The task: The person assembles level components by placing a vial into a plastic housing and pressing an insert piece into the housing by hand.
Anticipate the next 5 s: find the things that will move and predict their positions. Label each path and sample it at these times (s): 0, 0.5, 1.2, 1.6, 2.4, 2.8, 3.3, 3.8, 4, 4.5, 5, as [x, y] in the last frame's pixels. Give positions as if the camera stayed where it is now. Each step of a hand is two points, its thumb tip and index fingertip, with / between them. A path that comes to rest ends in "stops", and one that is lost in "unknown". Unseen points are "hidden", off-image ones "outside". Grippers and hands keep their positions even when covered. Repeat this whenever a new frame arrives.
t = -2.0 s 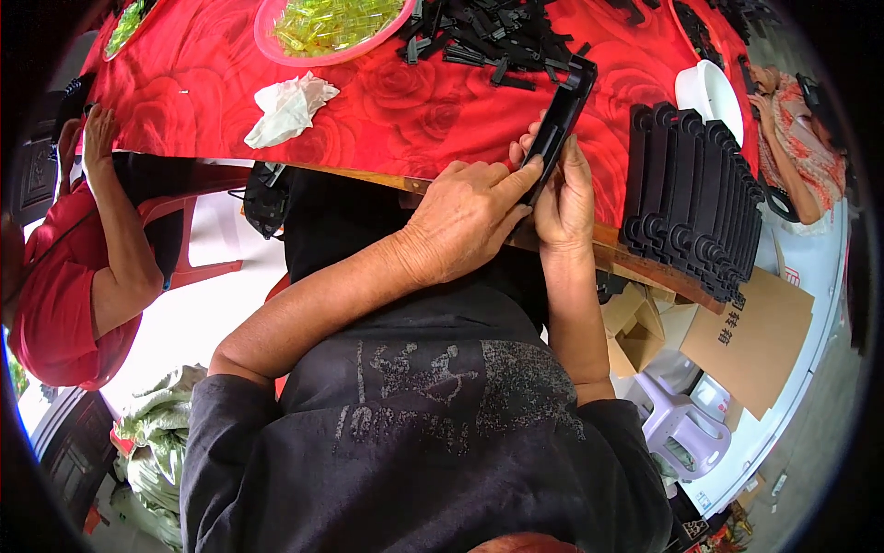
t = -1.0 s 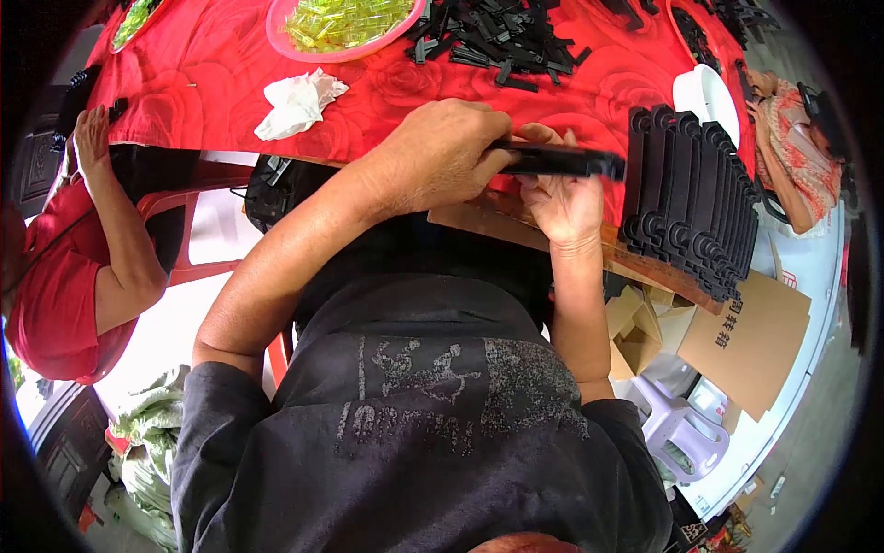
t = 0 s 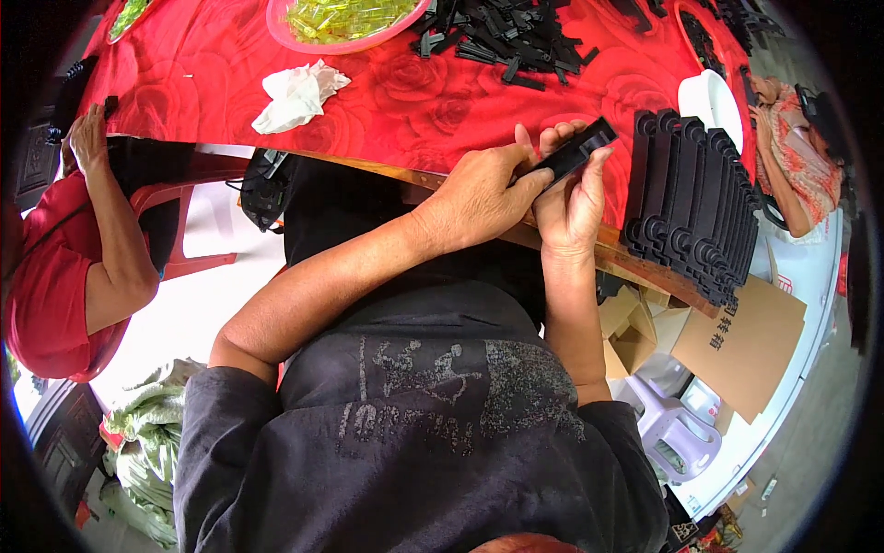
long black plastic level housing: [541, 173] [543, 173] [543, 175] [545, 179] [547, 181] [546, 181] [549, 189] stops
left hand: [538, 178]/[527, 179] [546, 177]/[536, 189] [545, 182]/[536, 186] [542, 193]/[535, 176] [528, 231]/[547, 185] [520, 228]/[542, 183] [528, 242]/[544, 196] [528, 235]/[543, 195] [529, 231]/[548, 188] [531, 240]/[550, 194] [531, 246]/[540, 218]
right hand: [617, 155]/[582, 126] [611, 154]/[575, 127] [609, 153]/[575, 129] [613, 152]/[580, 127] [615, 151]/[586, 128] [611, 150]/[581, 128] [605, 146]/[572, 134] stops

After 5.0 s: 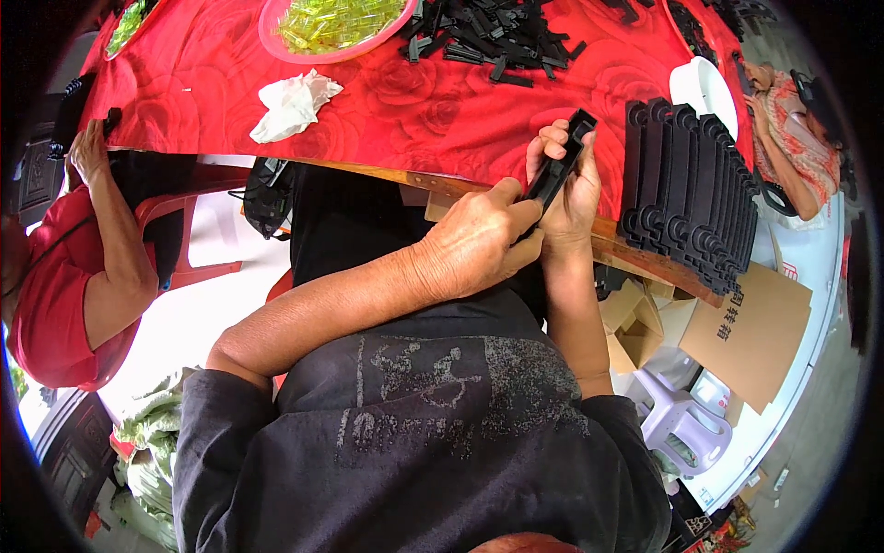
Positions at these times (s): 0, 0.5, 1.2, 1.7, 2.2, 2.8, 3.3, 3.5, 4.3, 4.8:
long black plastic level housing: [544, 187] [546, 188] [553, 199] [552, 198] [545, 196] [544, 195] [538, 216] [531, 221] [519, 175] [544, 201]
left hand: [527, 241]/[535, 213] [529, 253]/[536, 214] [542, 203]/[554, 176] [545, 199]/[553, 181] [540, 198]/[546, 181] [538, 196]/[544, 181] [529, 209]/[543, 187] [531, 214]/[548, 193] [501, 172]/[493, 161] [531, 202]/[529, 190]
right hand: [596, 135]/[570, 128] [597, 134]/[570, 126] [597, 132]/[566, 125] [593, 133]/[560, 126] [589, 130]/[555, 126] [589, 131]/[550, 124] [535, 138]/[509, 138] [539, 171]/[506, 171] [637, 175]/[574, 123] [650, 173]/[602, 152]

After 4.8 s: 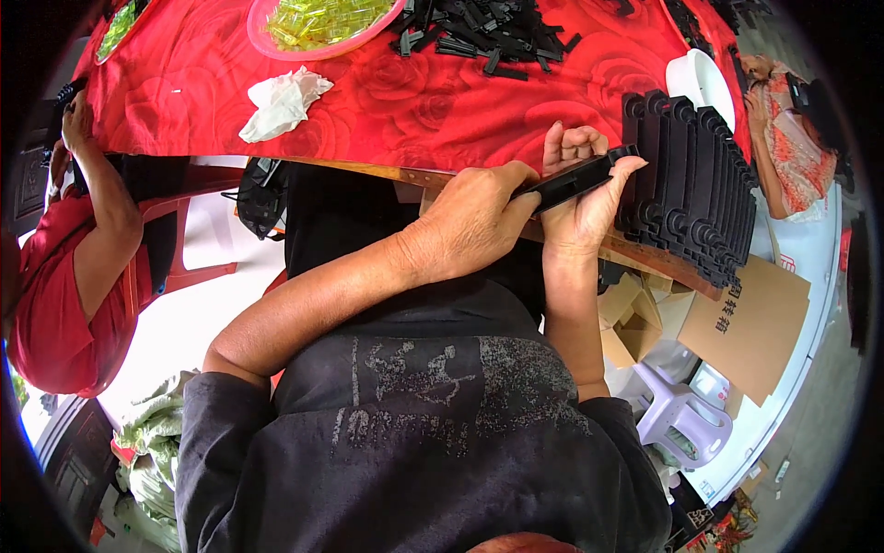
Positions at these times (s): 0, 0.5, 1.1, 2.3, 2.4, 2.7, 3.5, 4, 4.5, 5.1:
long black plastic level housing: [540, 195] [543, 200] [539, 209] [545, 217] [547, 217] [552, 224] [553, 224] [543, 232] [549, 234] [550, 248]
left hand: [527, 196]/[525, 184] [531, 206]/[525, 217] [539, 212]/[532, 230] [554, 204]/[522, 258] [554, 205]/[521, 259] [555, 214]/[525, 266] [561, 216]/[520, 268] [539, 235]/[543, 243] [542, 237]/[542, 258] [547, 247]/[546, 270]
right hand: [647, 165]/[599, 145] [636, 156]/[594, 143] [629, 150]/[584, 147] [633, 158]/[580, 165] [635, 159]/[582, 166] [651, 176]/[587, 179] [641, 187]/[579, 185] [646, 178]/[588, 176] [654, 184]/[594, 181] [666, 201]/[599, 184]

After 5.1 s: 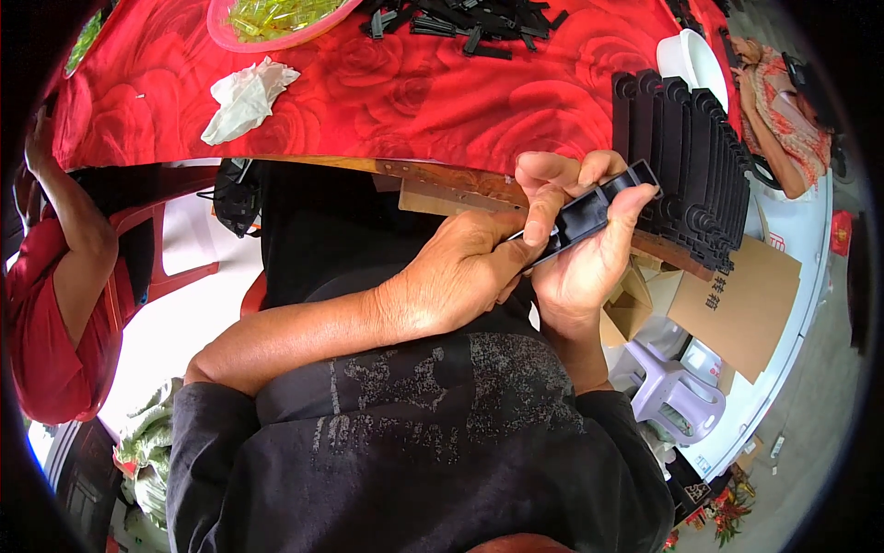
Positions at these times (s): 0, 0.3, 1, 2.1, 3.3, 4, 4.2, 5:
long black plastic level housing: [541, 242] [547, 249] [545, 231] [542, 239] [528, 228] [545, 236] stops
left hand: [537, 240]/[536, 263] [537, 258]/[546, 226] [544, 231]/[538, 249] [544, 238]/[522, 272] [528, 229]/[513, 254] [523, 252]/[527, 246] stops
right hand: [666, 193]/[594, 173] [678, 211]/[587, 168] [670, 185]/[593, 152] [676, 210]/[583, 158] [658, 203]/[562, 155] [689, 203]/[612, 151] stops

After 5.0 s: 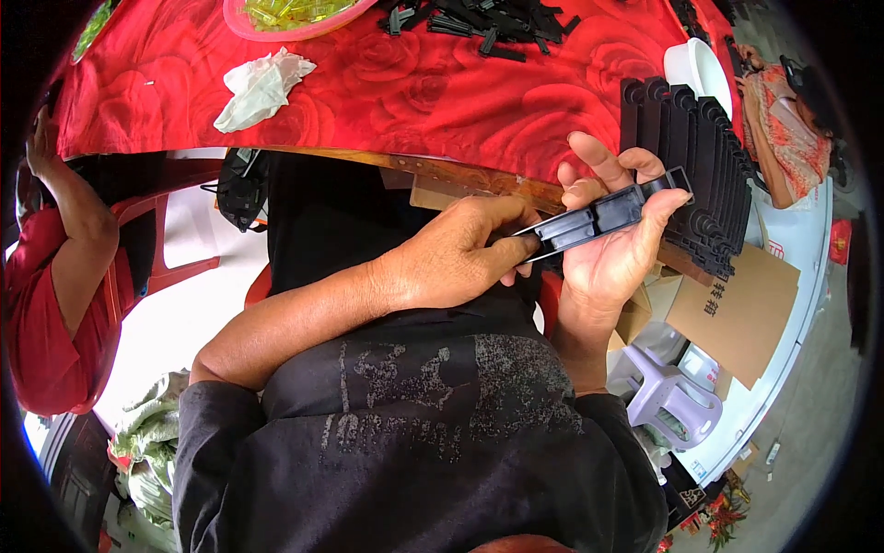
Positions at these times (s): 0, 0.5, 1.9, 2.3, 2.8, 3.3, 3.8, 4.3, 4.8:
long black plastic level housing: [558, 232] [553, 233] [553, 204] [539, 198] [686, 116] [706, 143] [704, 157] [690, 149] [682, 154]
left hand: [533, 245]/[538, 244] [548, 240]/[537, 251] [539, 260]/[565, 201] [523, 243]/[548, 189] [510, 172]/[495, 68] [500, 179]/[517, 133] [506, 190]/[517, 172] [508, 195]/[515, 181] [507, 202]/[516, 188]
right hand: [694, 202]/[625, 156] [689, 202]/[613, 153] [636, 140]/[603, 121] [595, 164]/[605, 133] [750, 217]/[754, 200] [724, 218]/[736, 211] [705, 222]/[718, 221] [687, 207]/[698, 215] [690, 205]/[703, 221]

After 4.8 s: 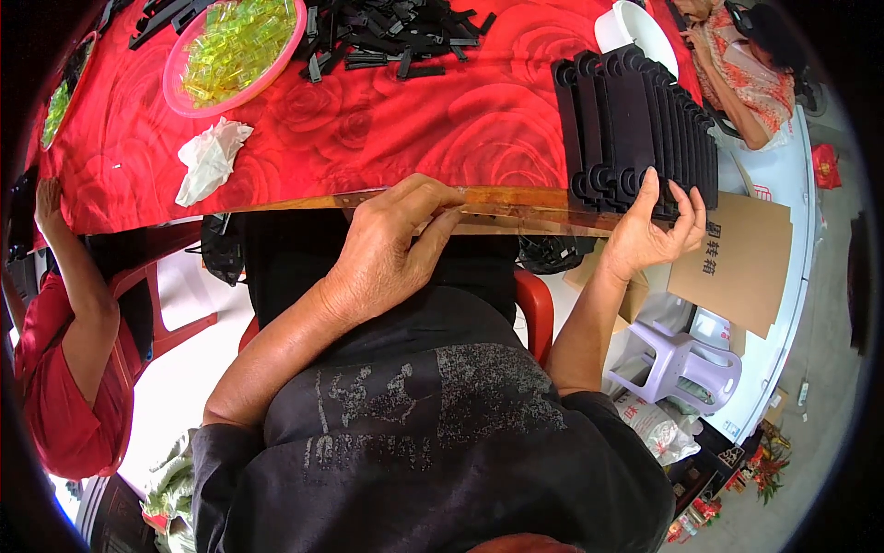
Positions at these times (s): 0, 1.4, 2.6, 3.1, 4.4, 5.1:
long black plastic level housing: hidden outside [469, 22] [465, 72] [453, 126] [469, 134]
left hand: [451, 216]/[456, 201] [397, 136]/[399, 124] [395, 135]/[397, 123] [385, 121]/[389, 107] [414, 152]/[409, 143] [237, 64]/[236, 58]
right hand: [650, 172]/[667, 185] outside [541, 75]/[518, 74] [538, 132]/[521, 120] [507, 122]/[478, 108] [503, 117]/[473, 103]

